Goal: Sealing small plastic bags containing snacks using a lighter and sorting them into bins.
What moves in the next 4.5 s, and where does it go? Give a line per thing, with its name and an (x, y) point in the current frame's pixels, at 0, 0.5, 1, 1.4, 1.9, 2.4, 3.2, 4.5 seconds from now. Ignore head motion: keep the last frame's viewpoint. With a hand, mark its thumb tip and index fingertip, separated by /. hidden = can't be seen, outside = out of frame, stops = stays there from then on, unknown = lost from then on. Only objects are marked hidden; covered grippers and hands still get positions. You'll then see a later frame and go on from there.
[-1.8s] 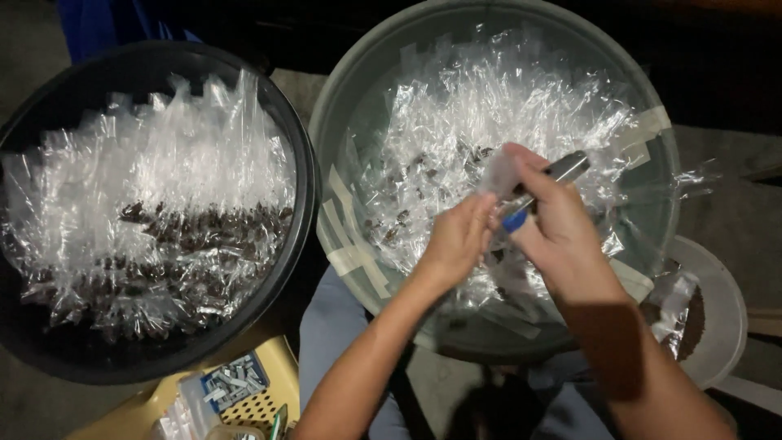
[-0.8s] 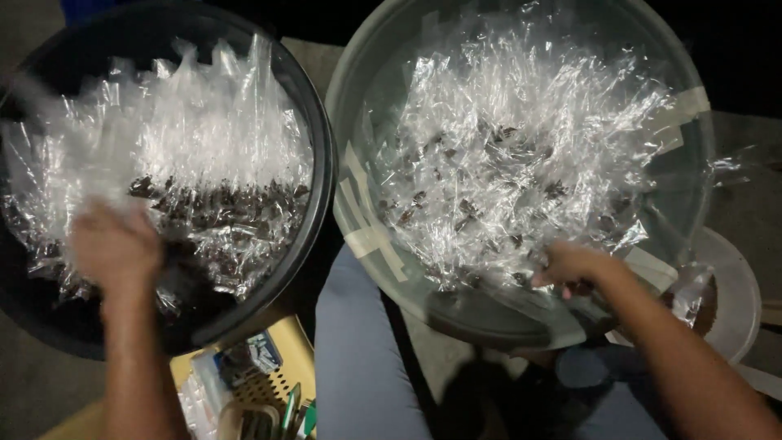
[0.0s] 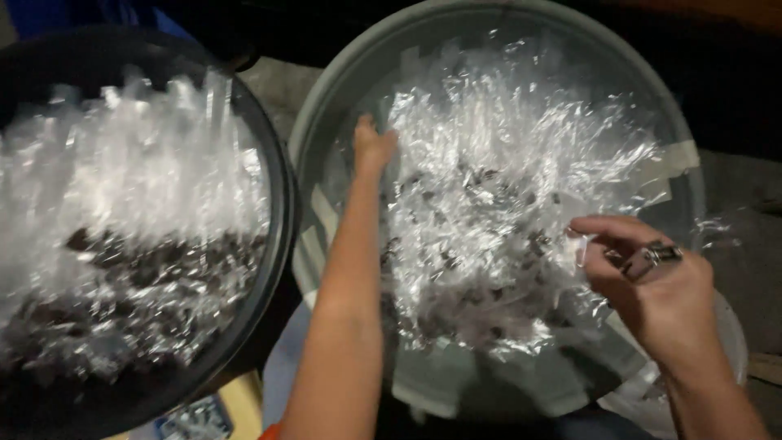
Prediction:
metal stapler with blue tip: (643, 260) (673, 236) (635, 236) (643, 234) (632, 237) (594, 257) (590, 256) (603, 252)
bunch of clear plastic snack bags: (556, 251) (549, 252) (512, 259) (518, 257) (520, 266) (516, 281) (505, 285) (519, 304)
left hand: (393, 129)/(377, 118) (460, 127)/(467, 126) (518, 234)/(512, 197) (489, 225)/(505, 206) (504, 254)/(527, 215) (511, 264)/(531, 249) (502, 283)/(510, 304) (540, 311)/(539, 257)
right hand: (579, 254)/(571, 236) (588, 223)/(587, 219) (566, 224)/(564, 185) (583, 211)/(594, 202) (563, 218)/(572, 218) (524, 264)/(515, 230) (521, 264)/(515, 240) (531, 249)/(539, 246)

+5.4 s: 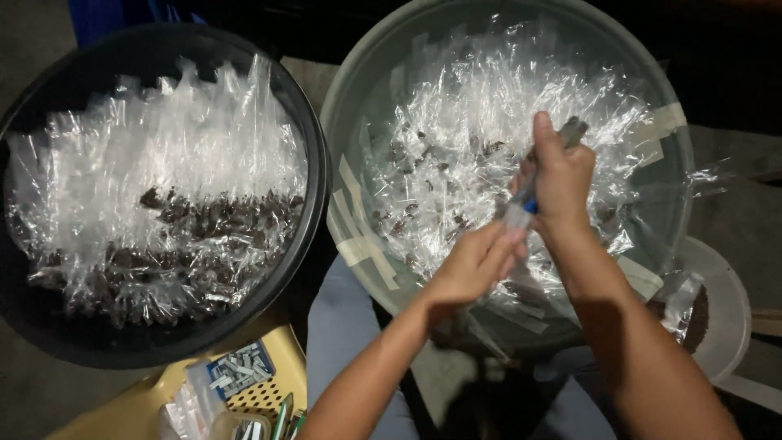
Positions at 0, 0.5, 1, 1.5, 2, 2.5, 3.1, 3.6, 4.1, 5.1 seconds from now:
metal stapler with blue tip: (549, 165) (520, 272) (540, 238) (664, 213) (667, 183) (598, 179) (591, 173) (596, 167) (606, 168) (620, 165)
bunch of clear plastic snack bags: (508, 232) (120, 182) (124, 212) hidden hidden hidden hidden hidden hidden hidden
bunch of clear plastic snack bags: hidden hidden (518, 252) (573, 201) (570, 201) (507, 185) (516, 189) (512, 192) (512, 193) (523, 199)
left hand: (512, 234)/(518, 259) (146, 224)/(140, 210) (188, 189)/(145, 167) (429, 92)/(395, 95) (479, 87)/(478, 91) (500, 150)/(503, 146) (522, 202)/(521, 180) (486, 172)/(494, 165) (488, 170)/(491, 147) (505, 215)/(524, 169)
right hand: (549, 113)/(537, 162) (519, 253)/(513, 265) (518, 250)/(519, 259) (601, 203)/(600, 196) (595, 181)/(597, 177) (539, 173)/(543, 138) (536, 168)/(537, 150) (545, 154)/(555, 151) (544, 163)/(555, 139) (572, 159)/(567, 140)

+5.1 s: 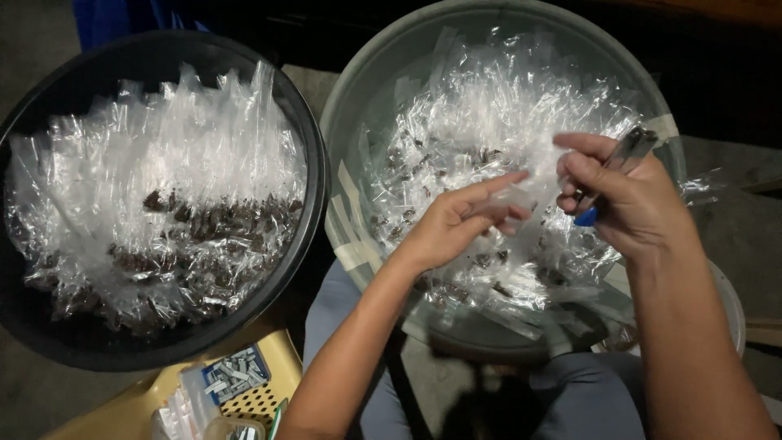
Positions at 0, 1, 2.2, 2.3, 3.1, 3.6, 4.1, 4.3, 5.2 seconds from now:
metal stapler with blue tip: (615, 169) (688, 167) (578, 195) (572, 195) (582, 176) (551, 179) (587, 160) (631, 159) (662, 143)
bunch of clear plastic snack bags: (519, 202) (562, 180) (484, 228) (487, 227) (509, 210) (496, 212) (506, 253) (324, 260) hidden
left hand: (501, 217)/(520, 172) (450, 174)/(470, 170) (451, 162)/(478, 191) (470, 168)/(496, 201) (506, 217)/(516, 241) (486, 209)/(494, 232) (486, 280)/(494, 296) (316, 277)/(326, 255) (436, 115)/(422, 82)
right hand: (567, 162)/(563, 144) (614, 146)/(636, 148) (513, 214)/(516, 191) (513, 212)/(505, 165) (523, 171)/(534, 172) (531, 144)/(499, 158) (576, 114)/(563, 159) (641, 117)/(620, 143) (633, 139)/(641, 143)

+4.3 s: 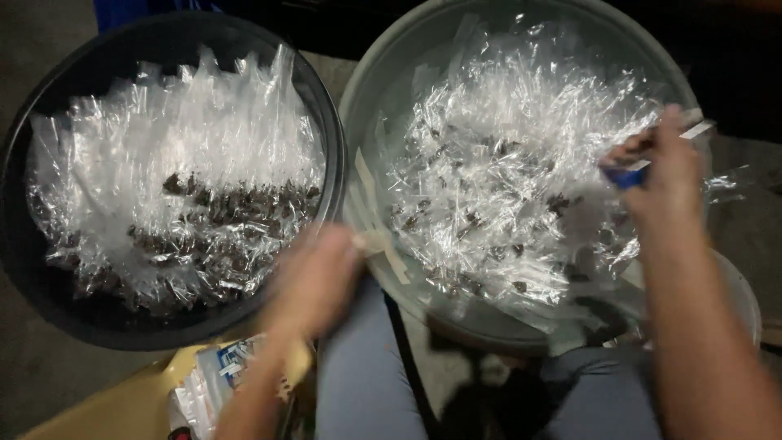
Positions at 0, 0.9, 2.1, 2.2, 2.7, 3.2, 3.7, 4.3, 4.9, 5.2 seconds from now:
metal stapler with blue tip: (654, 149) (683, 135) (678, 112) (677, 111) (610, 143) (616, 157) (609, 148) (571, 148) (677, 154) (667, 151)
bunch of clear plastic snack bags: hidden hidden (559, 152) (561, 156) (516, 185) (515, 207) (525, 197) (526, 197) (235, 111) (246, 139)
left hand: (328, 261)/(337, 240) (453, 100)/(440, 65) (549, 156)/(556, 125) (535, 164)/(548, 144) (514, 175)/(534, 173) (497, 160)/(524, 195) (535, 196)/(547, 211) (529, 209)/(531, 230) (251, 139)/(258, 160) (285, 145)/(235, 123)
right hand: (667, 105)/(643, 132) (652, 130)/(660, 135) (607, 102)/(614, 77) (607, 94)/(615, 93) (544, 149)/(544, 140) (550, 185)/(531, 133) (540, 153)/(555, 150) (574, 97)/(535, 147) (709, 92)/(685, 119) (677, 89)/(659, 122)

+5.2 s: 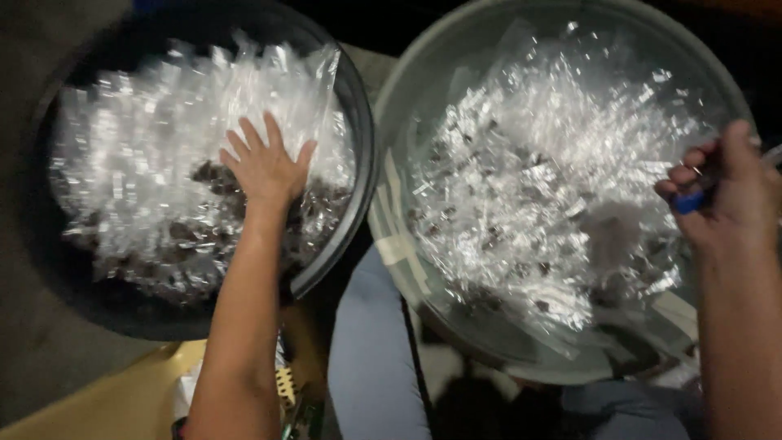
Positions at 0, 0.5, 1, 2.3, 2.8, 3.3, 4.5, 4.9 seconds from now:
metal stapler with blue tip: (718, 183) (728, 186) (763, 195) outside (671, 184) (692, 184) (751, 186) (695, 186)
bunch of clear plastic snack bags: hidden hidden (549, 120) (648, 168) (566, 211) (590, 228) (616, 215) (577, 221)
left hand: (310, 138)/(262, 110) (440, 84)/(428, 56) (566, 122)/(553, 125) (539, 169)/(551, 162) (577, 172)/(580, 176) (622, 240)/(605, 232) (561, 157)/(567, 158) (597, 203)/(614, 189)
right hand: (739, 119)/(713, 151) (712, 143)/(696, 164) (737, 157)/(724, 177) outside (602, 180)/(614, 176) (617, 193)/(624, 189) (668, 186)/(676, 167) (619, 182)/(626, 179)

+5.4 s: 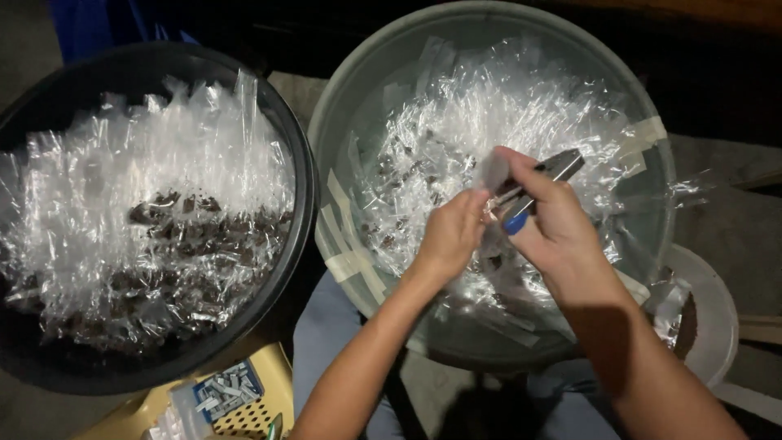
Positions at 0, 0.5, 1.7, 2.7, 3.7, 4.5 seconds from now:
metal stapler with blue tip: (542, 187) (580, 157) (669, 196) (565, 173) (567, 171) (573, 177)
bunch of clear plastic snack bags: (491, 208) (500, 235) hidden hidden hidden hidden
bunch of clear plastic snack bags: hidden hidden hidden (479, 190) (478, 189) (495, 212)
left hand: (485, 200)/(495, 217) (479, 272)/(475, 285) (524, 140)/(491, 104) (482, 181)/(483, 178) (474, 206)/(482, 193) (487, 244)/(495, 237)
right hand: (516, 158)/(499, 159) (568, 116)/(552, 158) (639, 173)/(646, 181) (520, 160)/(525, 161) (517, 169)/(527, 167) (517, 190)/(513, 167)

